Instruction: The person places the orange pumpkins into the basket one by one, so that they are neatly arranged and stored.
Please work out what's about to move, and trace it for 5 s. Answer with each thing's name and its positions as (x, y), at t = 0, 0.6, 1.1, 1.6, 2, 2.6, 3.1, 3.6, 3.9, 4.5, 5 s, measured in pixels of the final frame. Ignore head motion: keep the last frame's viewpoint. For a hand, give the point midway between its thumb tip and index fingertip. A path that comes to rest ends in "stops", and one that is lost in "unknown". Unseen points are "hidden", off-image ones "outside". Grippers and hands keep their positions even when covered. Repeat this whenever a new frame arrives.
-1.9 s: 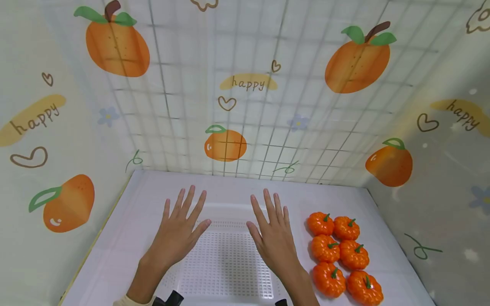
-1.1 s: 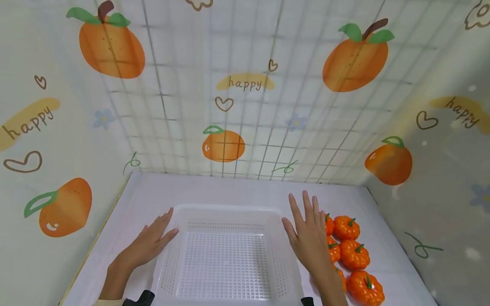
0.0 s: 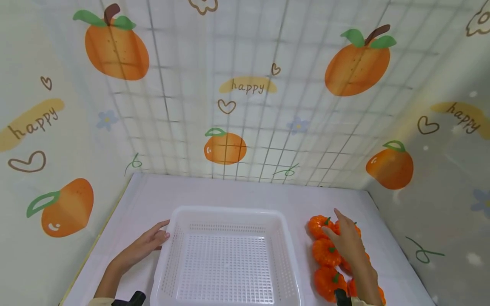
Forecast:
small orange pumpkin: (320, 227) (320, 227) (318, 226) (311, 214) (299, 202) (275, 195) (246, 200) (211, 220) (204, 231) (200, 239) (198, 241)
right hand: (340, 215) (330, 215) (329, 218) (323, 208) (313, 196) (290, 189) (261, 196) (226, 216) (218, 227) (214, 234) (213, 232)

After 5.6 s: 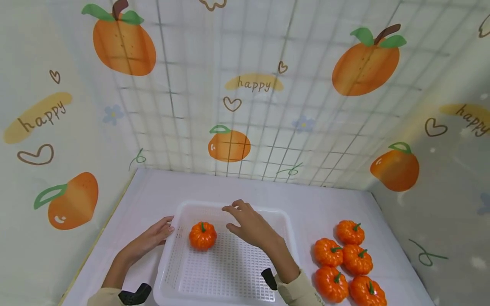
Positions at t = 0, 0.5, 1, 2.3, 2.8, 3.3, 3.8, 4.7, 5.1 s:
small orange pumpkin: (350, 233) (350, 233) hidden (348, 232) (346, 224) (335, 210) (320, 198) (292, 192) (279, 193)
right hand: (242, 215) (284, 205) (336, 205) (355, 222) (354, 216) (344, 204) (328, 193) (302, 189) (289, 190)

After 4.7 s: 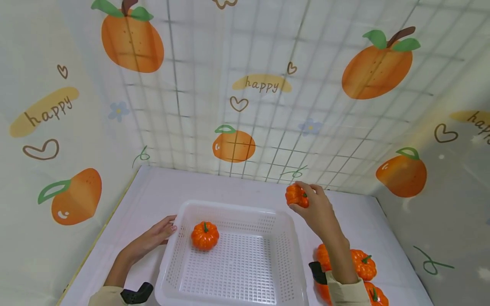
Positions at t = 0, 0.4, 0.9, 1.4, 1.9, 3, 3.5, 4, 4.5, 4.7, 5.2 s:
small orange pumpkin: (298, 196) (285, 196) (263, 205) (243, 218) (236, 229) (233, 238) stops
right hand: (308, 192) (294, 193) (273, 202) (254, 216) (247, 228) (245, 237) (246, 234) (257, 220) (288, 210) (301, 211) (326, 224)

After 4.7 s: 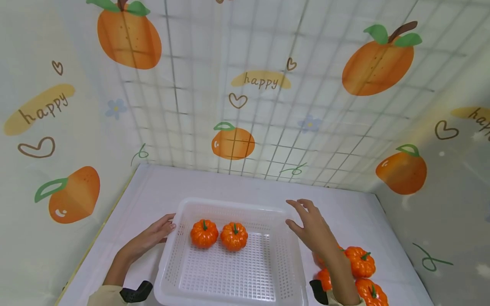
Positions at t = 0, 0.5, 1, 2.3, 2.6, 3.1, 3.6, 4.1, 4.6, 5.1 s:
small orange pumpkin: (329, 256) (329, 256) (329, 256) (330, 252) (330, 249) (329, 238) (322, 227) (307, 217) (282, 212) (262, 220)
right hand: (301, 209) (325, 221) (337, 232) (335, 243) (336, 239) (335, 229) (328, 219) (315, 210) (291, 207) (271, 216)

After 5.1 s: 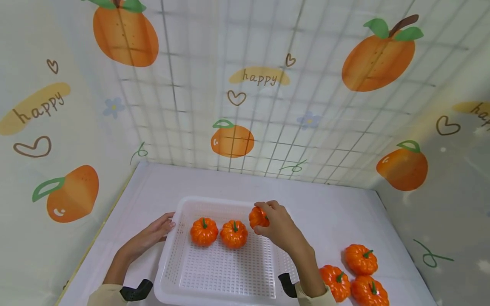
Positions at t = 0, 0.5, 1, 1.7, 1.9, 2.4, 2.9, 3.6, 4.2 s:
small orange pumpkin: (261, 218) (260, 228) (263, 234) (263, 238) stops
right hand: (270, 214) (269, 222) (270, 229) (269, 229) (269, 230) (271, 227) (280, 215) (317, 208) (349, 220)

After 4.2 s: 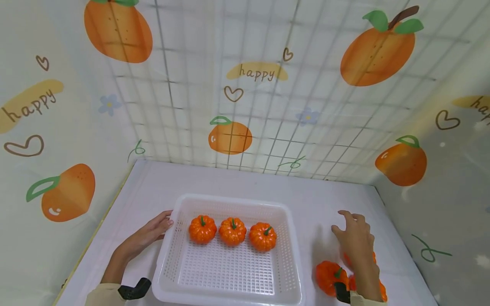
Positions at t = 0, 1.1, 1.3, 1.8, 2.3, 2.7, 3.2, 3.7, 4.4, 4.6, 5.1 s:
small orange pumpkin: (358, 258) (356, 254) (357, 253) (357, 249) (352, 233) (340, 224) (313, 212) (278, 209) (246, 215) (236, 220) (216, 235)
right hand: (348, 217) (363, 241) (363, 242) (362, 238) (359, 222) (346, 214) (320, 205) (287, 205) (254, 214) (246, 218) (227, 235)

